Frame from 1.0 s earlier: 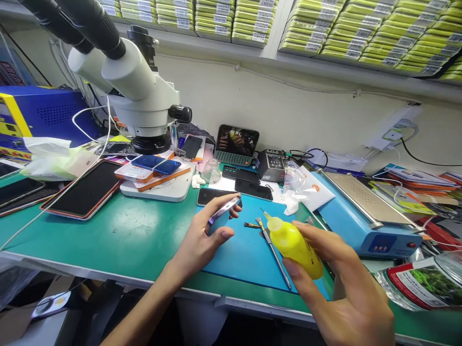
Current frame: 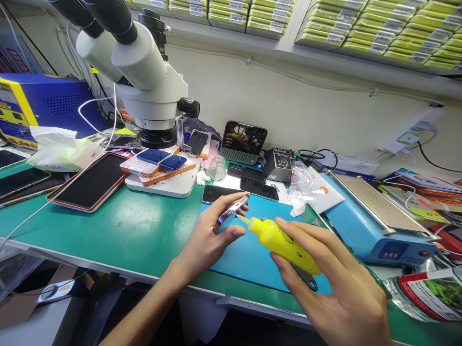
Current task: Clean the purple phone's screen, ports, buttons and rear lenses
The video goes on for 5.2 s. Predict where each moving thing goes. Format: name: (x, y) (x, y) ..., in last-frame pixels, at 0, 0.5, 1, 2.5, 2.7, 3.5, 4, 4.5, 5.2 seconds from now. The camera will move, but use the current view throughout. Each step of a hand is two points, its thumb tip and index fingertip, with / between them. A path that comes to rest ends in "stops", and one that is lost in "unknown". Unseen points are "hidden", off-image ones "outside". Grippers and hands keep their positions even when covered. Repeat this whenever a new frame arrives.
long gray-handled brush: (284, 260) (284, 260) (284, 260) (284, 260) (284, 260) (284, 260) (284, 260) (284, 260) (313, 237)
yellow squeeze bottle: (287, 245) (287, 243) (289, 239) (287, 242) (297, 238) (296, 229) (322, 217) (289, 209) (291, 205)
left hand: (245, 228)/(248, 196) (245, 226)/(248, 196) (246, 226)/(248, 195) (247, 228)/(248, 196) (248, 226)/(248, 196) (248, 227)/(249, 197) (249, 224)/(249, 198) (245, 219)/(246, 201) (252, 220)/(255, 200)
right hand: (281, 248)/(276, 223) (288, 245)/(282, 219) (290, 244)/(282, 219) (284, 247)/(280, 223) (290, 242)/(290, 218) (291, 233)/(290, 210) (322, 215)/(319, 201) (288, 209)/(294, 198) (300, 230)/(293, 226)

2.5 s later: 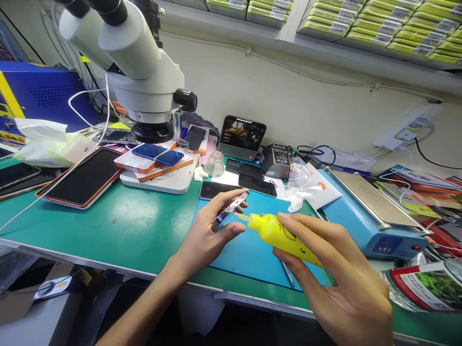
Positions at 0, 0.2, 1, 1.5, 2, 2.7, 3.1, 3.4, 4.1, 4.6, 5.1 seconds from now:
purple phone: (230, 210) (231, 209) (230, 212) (231, 210) (227, 214) (232, 216) (238, 221) stops
long gray-handled brush: (286, 269) (286, 269) (286, 269) (286, 269) (286, 269) (316, 222) (345, 173) (332, 176) (327, 178) (327, 177) (322, 166)
yellow squeeze bottle: (287, 238) (297, 234) (296, 225) (321, 213) (287, 205) (288, 201) stops
left hand: (246, 224)/(248, 192) (248, 223)/(247, 191) (247, 224)/(248, 193) (248, 221)/(248, 194) (244, 215)/(245, 197) (251, 216)/(254, 196) (254, 220)/(260, 197) (253, 221)/(259, 199) stops
right hand: (283, 243)/(280, 219) (290, 238)/(290, 214) (291, 230)/(290, 206) (321, 211)/(318, 197) (287, 205)/(292, 194) (298, 226)/(292, 222) (301, 195)/(294, 190) (288, 201)/(282, 192) (282, 208)/(283, 194) (283, 203)/(279, 195) (283, 201)/(279, 194)

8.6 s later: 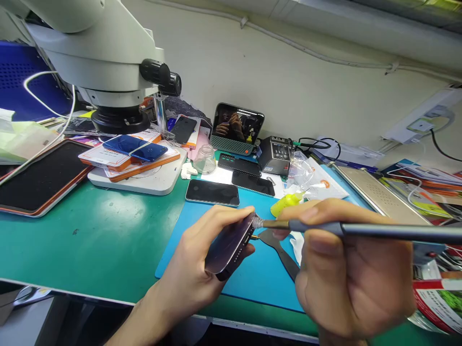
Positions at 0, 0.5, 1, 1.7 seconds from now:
long gray-handled brush: hidden (353, 267) (341, 281) (337, 282)
left hand: (254, 246)/(259, 214) (249, 246)/(260, 215) (244, 246)/(257, 214) (242, 248)/(256, 214)

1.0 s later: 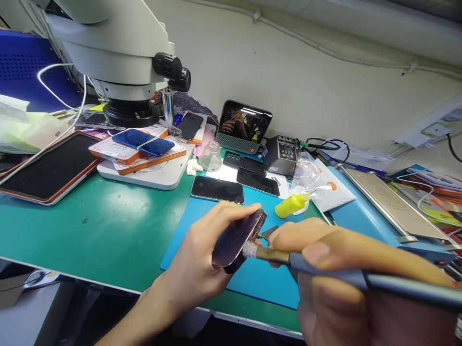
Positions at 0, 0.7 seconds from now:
right hand: (275, 295)/(284, 255) (312, 256)/(292, 260)

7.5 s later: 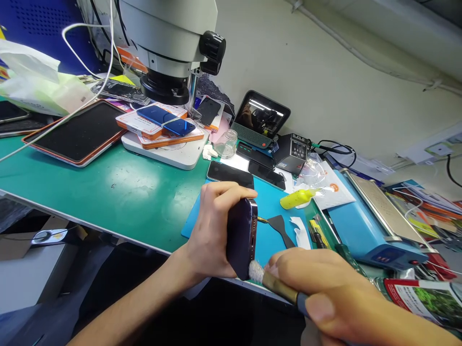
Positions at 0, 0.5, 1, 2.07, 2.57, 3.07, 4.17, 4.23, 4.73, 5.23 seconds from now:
purple phone: (243, 238) (241, 236) (241, 233) (218, 225) (218, 229) hidden (239, 232) (242, 235) (231, 223) (231, 225)
long gray-handled brush: hidden hidden (331, 236) (331, 240) (312, 226) (331, 245) (328, 254) stops
white cleaning wipe: (300, 233) (300, 233) (300, 233) (300, 233) (300, 233) (300, 233) (245, 223) (244, 218) (232, 226) (235, 246)
left hand: (264, 240)/(256, 191) (261, 243)/(253, 190) (261, 243)/(254, 189) (237, 227)/(230, 179) (231, 217)/(231, 181) unknown

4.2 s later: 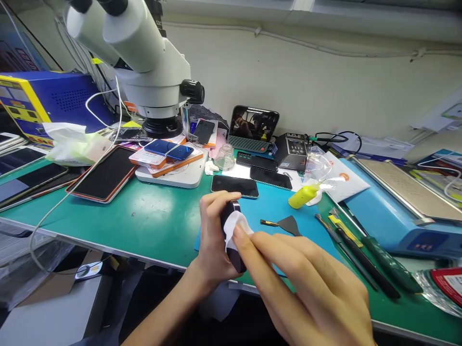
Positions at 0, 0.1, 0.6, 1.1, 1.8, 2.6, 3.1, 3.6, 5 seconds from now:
purple phone: (233, 236) (236, 239) (224, 230) (225, 232) (226, 235) (228, 230) (227, 217) (258, 242) (255, 245)
white cleaning wipe: (235, 228) (233, 223) (226, 233) (231, 249) (225, 219) (282, 237) (309, 245) (300, 245) (291, 244)
left hand: (247, 234)/(240, 197) (250, 236)/(243, 198) (238, 229)/(234, 194) (242, 231)/(230, 193) (233, 228)/(230, 194) (260, 249)/(235, 194) (241, 220)/(249, 183) (258, 249)/(289, 220) (270, 285)/(290, 223)
right hand: (260, 251)/(238, 228) (258, 248)/(237, 222) (258, 248)/(228, 225) (246, 266)/(221, 252) (245, 241)/(224, 220) unknown

